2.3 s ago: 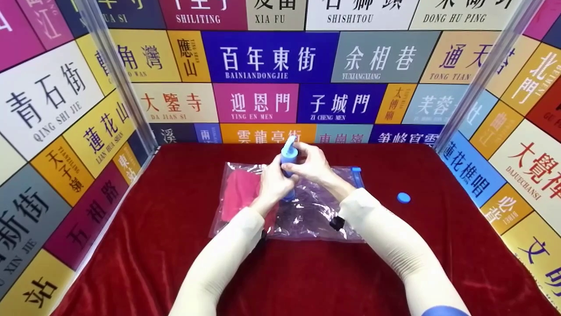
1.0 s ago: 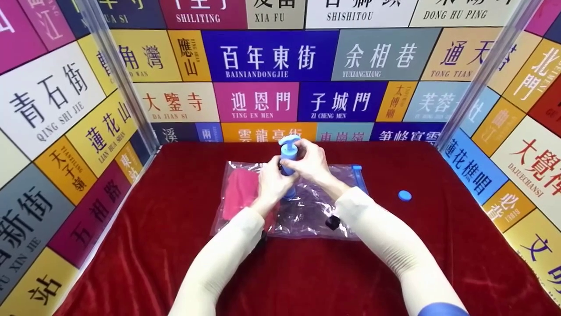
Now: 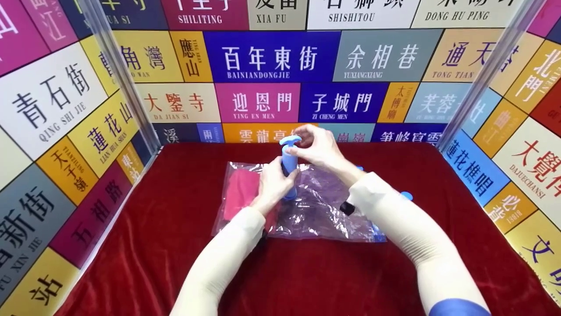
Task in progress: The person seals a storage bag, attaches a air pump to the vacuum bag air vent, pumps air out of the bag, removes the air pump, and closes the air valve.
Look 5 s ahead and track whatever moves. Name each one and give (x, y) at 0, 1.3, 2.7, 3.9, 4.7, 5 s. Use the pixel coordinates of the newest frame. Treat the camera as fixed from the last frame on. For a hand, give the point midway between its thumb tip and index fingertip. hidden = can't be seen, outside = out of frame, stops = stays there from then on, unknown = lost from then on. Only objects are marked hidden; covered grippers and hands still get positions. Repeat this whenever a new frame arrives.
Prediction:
right hand: (296, 138) (292, 143) (297, 107) (294, 84) (292, 106) (293, 119)

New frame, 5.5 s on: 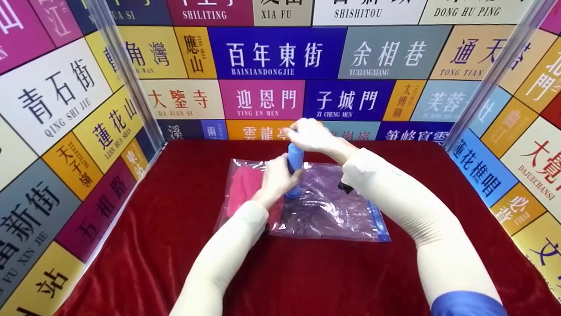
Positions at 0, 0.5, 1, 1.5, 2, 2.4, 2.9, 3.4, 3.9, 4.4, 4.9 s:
right hand: (295, 133) (294, 137) (293, 136) (299, 119) (300, 98) (305, 84) (307, 79) (309, 79) (302, 92) (298, 113) (297, 128)

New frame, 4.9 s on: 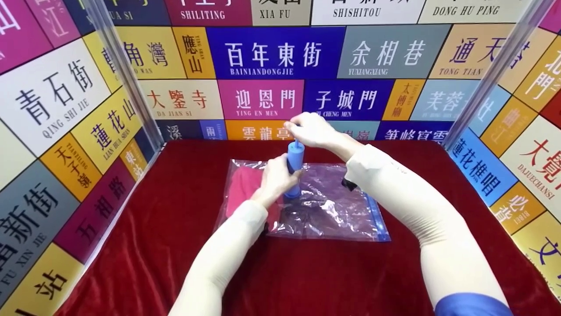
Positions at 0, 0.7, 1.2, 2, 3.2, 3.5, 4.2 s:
right hand: (296, 128) (293, 135) (293, 135) (302, 87) (300, 88) (295, 101) (294, 130)

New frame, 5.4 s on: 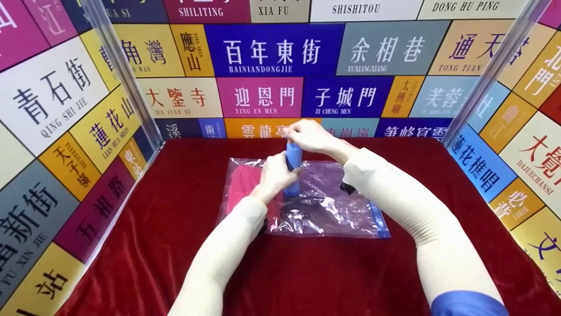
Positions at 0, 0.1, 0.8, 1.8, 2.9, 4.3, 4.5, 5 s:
right hand: (293, 133) (294, 130) (297, 84) (296, 82) (292, 122) (294, 115) (296, 102) (302, 81)

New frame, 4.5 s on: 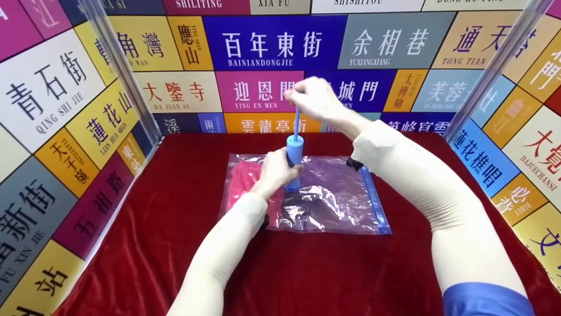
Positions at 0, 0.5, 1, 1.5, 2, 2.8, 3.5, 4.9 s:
right hand: (297, 97) (303, 75) (304, 71) (307, 72) (297, 95) (293, 126) (293, 129) (294, 125)

